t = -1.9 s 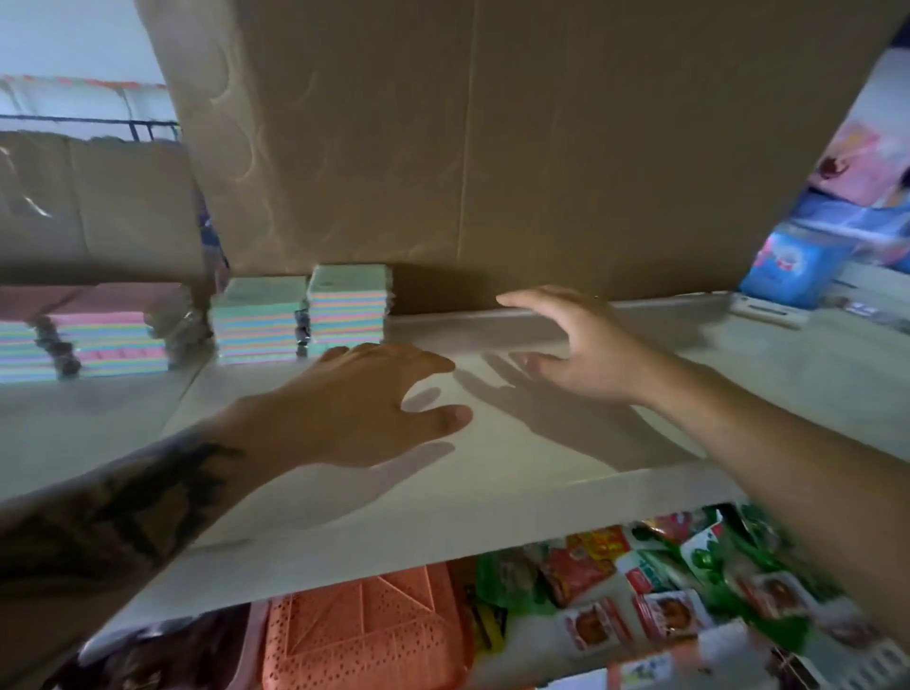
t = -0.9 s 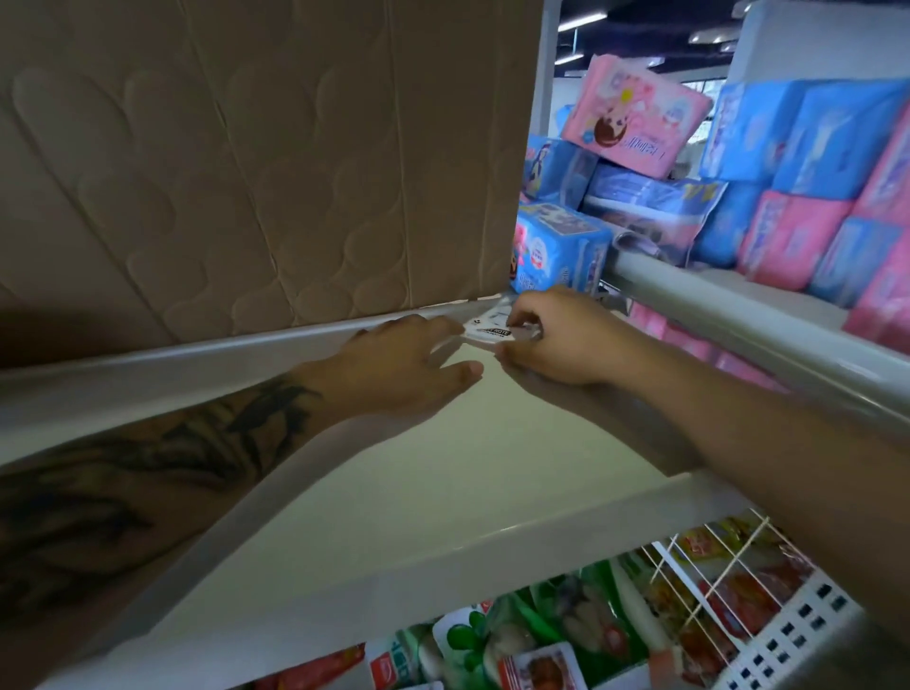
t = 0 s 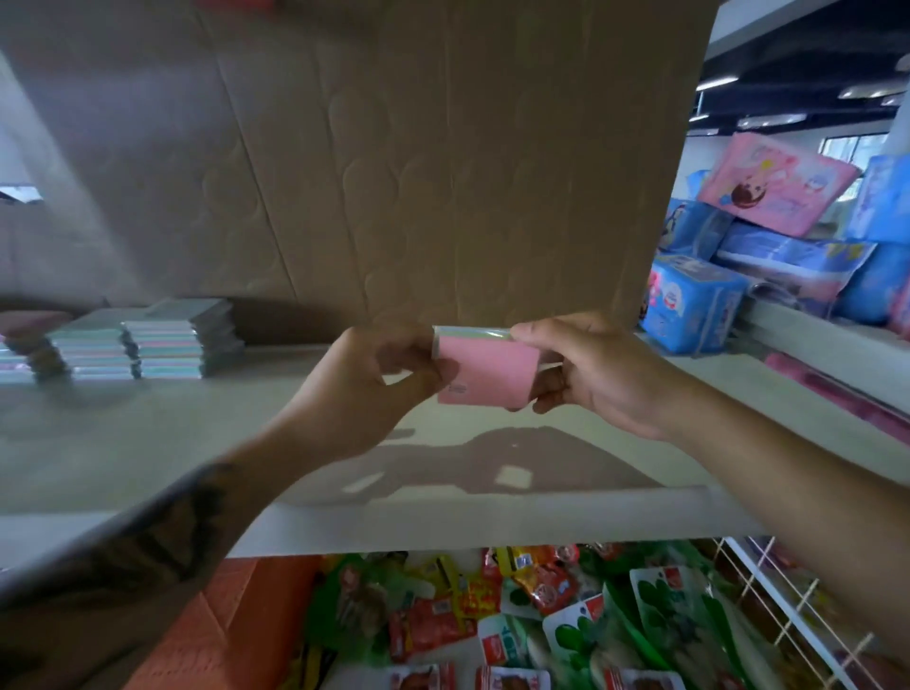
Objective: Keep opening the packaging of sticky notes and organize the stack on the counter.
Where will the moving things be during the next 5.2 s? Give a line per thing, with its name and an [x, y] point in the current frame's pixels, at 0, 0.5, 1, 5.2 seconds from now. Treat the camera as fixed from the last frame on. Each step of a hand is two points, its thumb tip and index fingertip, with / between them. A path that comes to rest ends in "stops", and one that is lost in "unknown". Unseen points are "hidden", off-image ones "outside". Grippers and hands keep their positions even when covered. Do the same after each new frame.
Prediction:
pink sticky note pad: [486, 368] [137, 390] outside outside
left hand: [443, 376]/[454, 372] [85, 376]/[128, 399] outside unknown
right hand: [513, 335]/[500, 361] [68, 462]/[129, 326] outside outside

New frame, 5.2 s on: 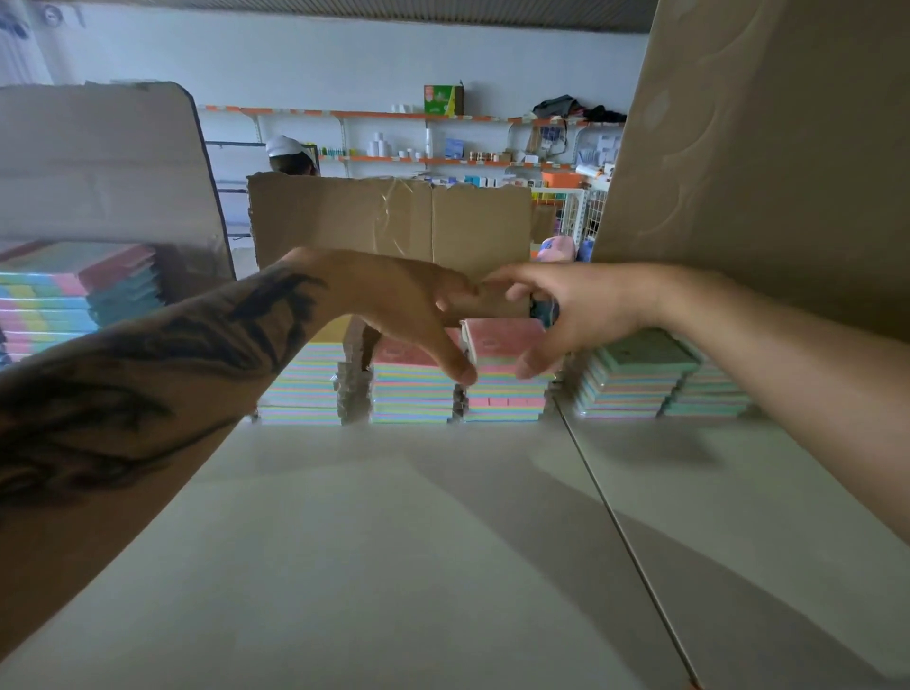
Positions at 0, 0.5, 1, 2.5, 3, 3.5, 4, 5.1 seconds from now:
right hand: [516, 374]/[483, 284] [705, 356]/[689, 331] [719, 371]/[707, 344] [315, 371]/[314, 317] [318, 396]/[300, 298] [308, 397]/[309, 310] [240, 360]/[262, 307] [200, 392]/[244, 329]

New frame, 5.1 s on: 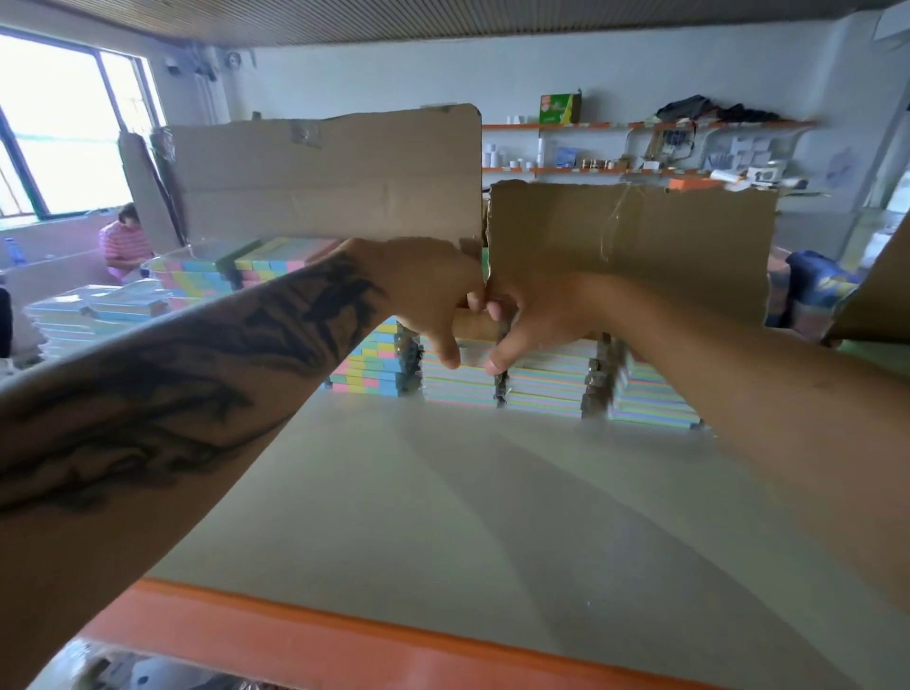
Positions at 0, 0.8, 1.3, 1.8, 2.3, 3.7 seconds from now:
left hand: [462, 367]/[473, 317] [315, 277]/[352, 219] [297, 286]/[345, 244] [246, 264]/[296, 207] [166, 279]/[238, 239] [66, 335]/[130, 281]
right hand: [480, 372]/[496, 320] [342, 277]/[359, 225] [359, 303]/[366, 252] [296, 281]/[324, 237] [230, 275]/[250, 236] [100, 326]/[126, 282]

